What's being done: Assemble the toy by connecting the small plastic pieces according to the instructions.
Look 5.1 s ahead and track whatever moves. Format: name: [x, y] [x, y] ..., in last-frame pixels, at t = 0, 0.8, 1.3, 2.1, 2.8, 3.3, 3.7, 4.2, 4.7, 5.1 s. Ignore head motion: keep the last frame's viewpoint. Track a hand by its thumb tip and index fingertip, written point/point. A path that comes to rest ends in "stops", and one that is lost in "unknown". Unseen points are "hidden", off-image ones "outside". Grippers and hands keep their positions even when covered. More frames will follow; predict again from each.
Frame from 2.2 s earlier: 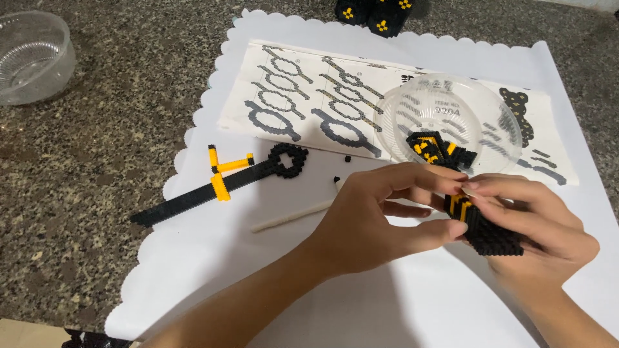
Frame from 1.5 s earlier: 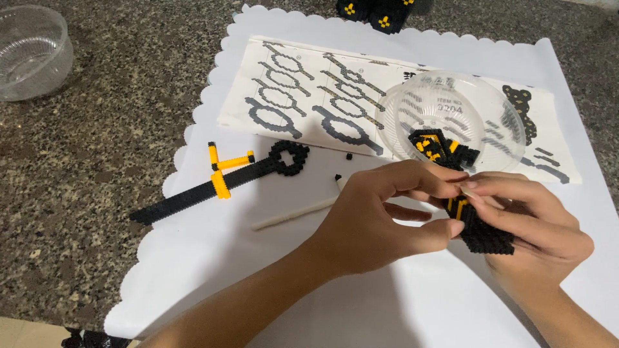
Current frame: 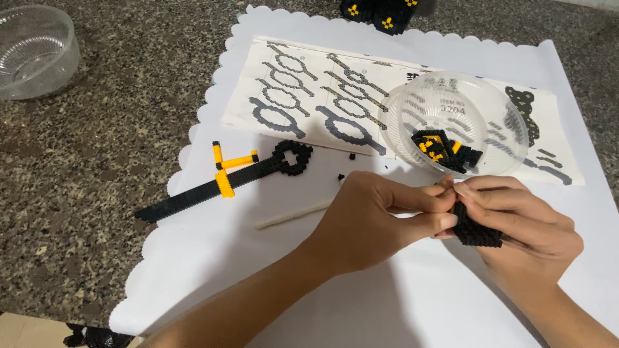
black and yellow block assembly: [474, 226] [471, 223] [415, 219] [405, 227] stops
left hand: [445, 222]/[457, 220] [443, 212]/[449, 204] [380, 181]/[394, 167] [396, 209]/[409, 207] [398, 203]/[402, 206] [394, 203]/[396, 206] [396, 204]/[398, 203] [390, 202]/[396, 208] stops
right hand: [456, 217]/[469, 201] [432, 227]/[461, 195] [395, 229]/[410, 191] [412, 223]/[407, 221] [412, 218]/[406, 214] stops

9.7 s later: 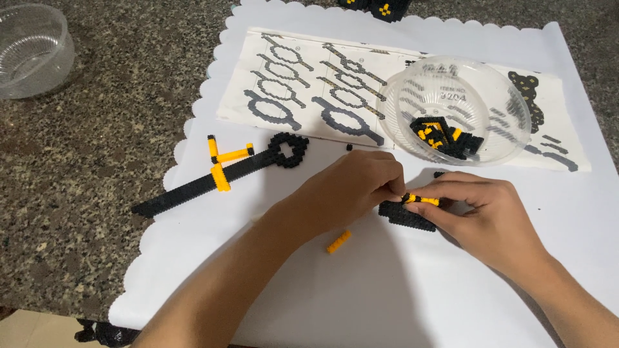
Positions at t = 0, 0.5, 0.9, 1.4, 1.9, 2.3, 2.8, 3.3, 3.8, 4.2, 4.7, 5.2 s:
left hand: [393, 192]/[392, 198] [388, 190]/[389, 199] [387, 189]/[388, 202] [360, 195]/[392, 196] [377, 194]/[386, 203] [374, 194]/[381, 205] [378, 197]/[395, 202] [384, 193]/[388, 204] [366, 200]/[386, 208] [396, 196]/[404, 188] [388, 193]/[412, 182] [394, 204]/[403, 185]

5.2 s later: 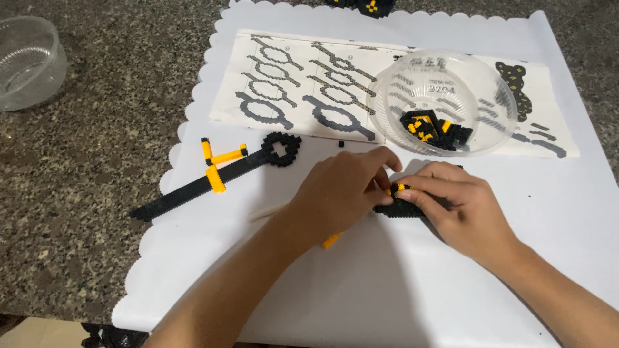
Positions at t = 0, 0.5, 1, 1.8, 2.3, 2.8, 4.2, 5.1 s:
small yellow and black striped block strip: [402, 188] [399, 189] [400, 188] [414, 174] [419, 175] [430, 175] [427, 183] [430, 179]
left hand: [385, 196]/[394, 177] [377, 193]/[389, 185] [370, 190]/[389, 181] [380, 186]/[396, 165] [404, 167]/[421, 164] [416, 173]/[433, 163] [378, 187]/[387, 181] [382, 185]/[389, 186]
right hand: [405, 194]/[393, 184] [403, 194]/[394, 187] [404, 192]/[395, 188] [415, 180]/[406, 167] [434, 177]/[415, 164] [436, 174]/[422, 172] [407, 198]/[400, 185] [403, 197]/[402, 183]

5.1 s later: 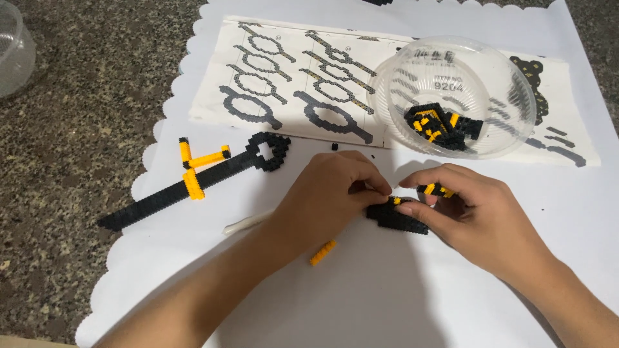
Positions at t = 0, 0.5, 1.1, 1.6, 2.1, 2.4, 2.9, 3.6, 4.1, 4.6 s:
small yellow and black striped block strip: [434, 190] [434, 190] [434, 190] [436, 190] [435, 191] [438, 187] [438, 187] [439, 187] [440, 187] [439, 176]
white plastic mini hammer: [247, 223] [247, 223] [247, 223] [247, 223] [247, 223] [335, 188] [388, 181] [398, 186] [413, 176] hidden
left hand: [381, 196]/[389, 197] [381, 198]/[387, 197] [373, 194]/[382, 200] [363, 199]/[383, 201] [362, 203]/[374, 212] [341, 198]/[333, 179] [374, 182]/[378, 185] [384, 201]/[397, 182] [394, 189]/[410, 165] [350, 164]/[349, 170]
right hand: [404, 209]/[404, 193] [404, 209]/[403, 193] [403, 208]/[404, 192] [404, 207]/[404, 193] [405, 207]/[405, 194] [405, 206]/[406, 190] [405, 206]/[406, 187] [408, 207]/[408, 188] [407, 207]/[409, 187] [441, 183]/[424, 151]

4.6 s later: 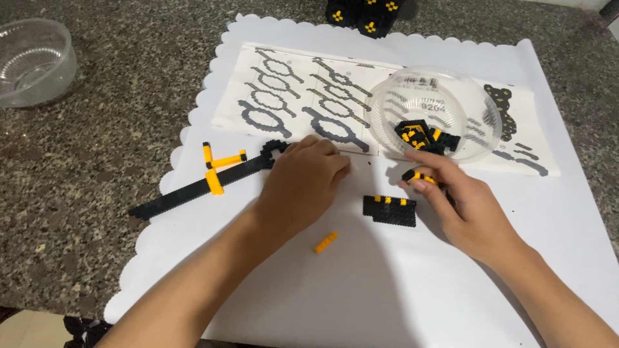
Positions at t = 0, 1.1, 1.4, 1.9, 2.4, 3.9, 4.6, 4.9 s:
black and yellow block assembly: [390, 210] [385, 209] [386, 210] [388, 210] [388, 216] [388, 194] stops
small yellow and black striped block strip: [420, 177] [387, 195] [396, 198] [395, 197] [397, 203] hidden hidden hidden
white plastic mini hammer: hidden [296, 181] [345, 176] [403, 167] [395, 197] hidden [277, 200] hidden
left hand: [345, 166]/[344, 173] [366, 185]/[367, 171] [335, 179]/[330, 168] [385, 179]/[388, 174] [370, 211]/[374, 204] [380, 189]/[389, 177] [379, 208]/[386, 183] [378, 210]/[379, 178]
right hand: [422, 183]/[408, 156] [390, 205]/[386, 202] [396, 207]/[388, 185] [406, 215]/[407, 211] [395, 212]/[401, 210] [402, 216]/[391, 171] [396, 221]/[398, 182] [403, 214]/[400, 184]

